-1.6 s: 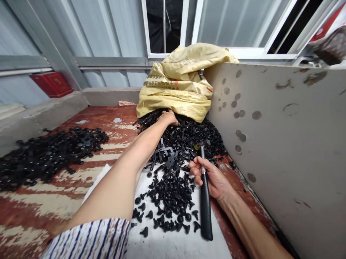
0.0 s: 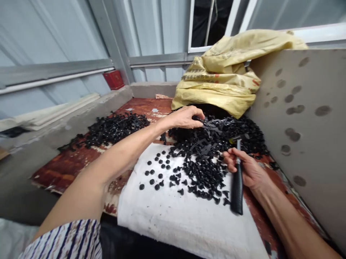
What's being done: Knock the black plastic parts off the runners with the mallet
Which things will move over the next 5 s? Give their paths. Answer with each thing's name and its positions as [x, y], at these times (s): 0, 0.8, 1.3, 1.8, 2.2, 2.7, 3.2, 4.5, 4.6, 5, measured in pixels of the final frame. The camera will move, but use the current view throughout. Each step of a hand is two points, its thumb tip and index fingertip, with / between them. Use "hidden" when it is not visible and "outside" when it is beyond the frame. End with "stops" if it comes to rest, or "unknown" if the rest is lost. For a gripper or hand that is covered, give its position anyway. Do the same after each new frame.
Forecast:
mallet with yellow tip and black handle: hidden [252, 165] [243, 188] [234, 195] [232, 202] [229, 201] [230, 200] [213, 203] [213, 203] [209, 205]
black plastic runner frame: [207, 125] [210, 149] [214, 173] [214, 200] [198, 182] [200, 190] [198, 201] [123, 202] stops
left hand: [198, 124]/[201, 122] [160, 126]/[159, 125] [213, 170]/[210, 170] [224, 198]/[217, 197] [202, 169]/[197, 174] [205, 177]/[194, 173] [211, 196]/[201, 201] [135, 188]/[130, 196] stops

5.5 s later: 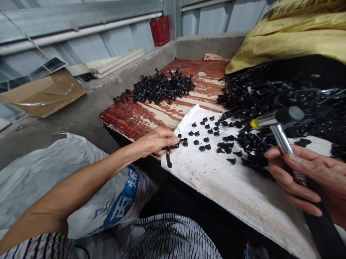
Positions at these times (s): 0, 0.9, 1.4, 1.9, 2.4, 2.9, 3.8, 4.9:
mallet with yellow tip and black handle: [303, 181] [255, 172] [230, 158] [237, 163] [222, 156] [224, 157] [236, 172] [243, 168]
black plastic runner frame: [169, 150] [168, 148] [168, 147] [168, 148] [172, 157] [178, 143] [180, 140] [181, 141]
left hand: [180, 140]/[173, 146] [179, 142]/[172, 147] [178, 141]/[170, 145] [177, 142]/[171, 147] [186, 150]/[175, 155] [193, 143]/[186, 139] [193, 136]/[189, 138] [192, 137]/[189, 137]
right hand: [280, 152]/[268, 157] [234, 164]/[228, 159] [225, 158]/[197, 131] [222, 156]/[201, 129] [201, 143]/[199, 146] [199, 136]/[208, 144] [217, 143]/[223, 152] [232, 156]/[218, 130]

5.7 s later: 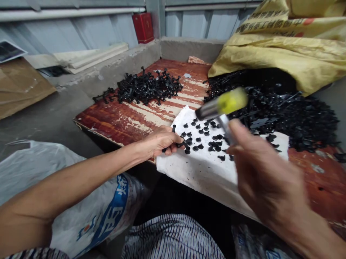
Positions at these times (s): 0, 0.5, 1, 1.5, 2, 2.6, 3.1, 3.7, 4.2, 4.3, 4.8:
mallet with yellow tip and black handle: [251, 169] [239, 161] [243, 171] [247, 173] [248, 174] [248, 174] [251, 173] [243, 171] [242, 170] [247, 170] [246, 180]
black plastic runner frame: [175, 144] [176, 143] [181, 147] [186, 162] [186, 159] [186, 158] [185, 158] [184, 157] [184, 158] [183, 159] [180, 165]
left hand: [181, 141]/[182, 142] [181, 141]/[183, 143] [182, 138]/[183, 140] [193, 152]/[186, 157] [195, 150]/[184, 160] [195, 150]/[186, 159] [193, 149]/[181, 156] [195, 150]/[182, 157] [193, 150]/[180, 156] [193, 150]/[181, 156] [191, 160]/[181, 165]
right hand: [232, 153]/[219, 126] [225, 153]/[210, 132] [237, 163]/[220, 144] [241, 166]/[223, 146] [240, 164]/[225, 146] [239, 163]/[224, 146] [241, 162]/[225, 144] [238, 166]/[217, 142] [235, 165]/[217, 142] [234, 162]/[216, 141] [225, 159]/[214, 151]

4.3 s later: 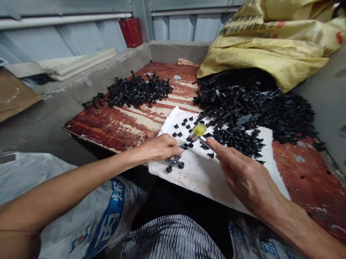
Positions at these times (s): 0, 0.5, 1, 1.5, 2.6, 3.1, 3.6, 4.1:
mallet with yellow tip and black handle: [232, 165] [231, 175] [227, 180] [236, 185] [238, 183] [238, 183] [236, 179] [262, 185]
black plastic runner frame: [173, 160] [170, 166] [191, 159] [178, 160] stops
left hand: [183, 150]/[171, 157] [180, 159]/[171, 166] [185, 146]/[177, 156] [181, 154]/[179, 158] [187, 155]/[184, 157] [187, 154]/[184, 157] [183, 154]/[184, 157] [183, 155]/[181, 159]
right hand: [221, 159]/[204, 140] [211, 156]/[202, 149] [208, 153]/[213, 158] [217, 158]/[219, 168] [218, 156]/[224, 166] [218, 156]/[224, 167] [220, 159]/[211, 153] [238, 164]/[228, 133]

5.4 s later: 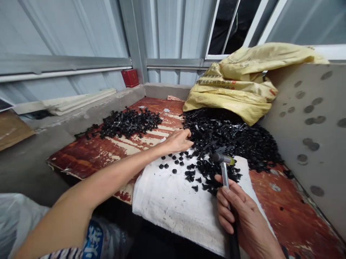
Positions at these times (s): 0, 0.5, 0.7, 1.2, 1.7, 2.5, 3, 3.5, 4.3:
mallet with yellow tip and black handle: [229, 205] [236, 207] [237, 209] [242, 217] [243, 231] [237, 228] [237, 223] [237, 220] [235, 220]
black plastic runner frame: hidden hidden [199, 126] [201, 125] [222, 193] [201, 194] [172, 185] [149, 177] [149, 176]
left hand: [190, 139]/[189, 138] [204, 130]/[203, 133] [201, 120]/[200, 123] [207, 108]/[205, 115] [223, 186]/[222, 175] [204, 180]/[203, 189] [179, 177]/[177, 187] [163, 170]/[155, 177] [159, 168]/[155, 175]
right hand: [220, 183]/[217, 178] [227, 185]/[219, 179] [229, 186]/[222, 180] [238, 190]/[228, 182] [231, 202]/[231, 197] [216, 207]/[215, 205] [223, 200]/[221, 195] [218, 200]/[218, 195] [217, 200]/[218, 196]

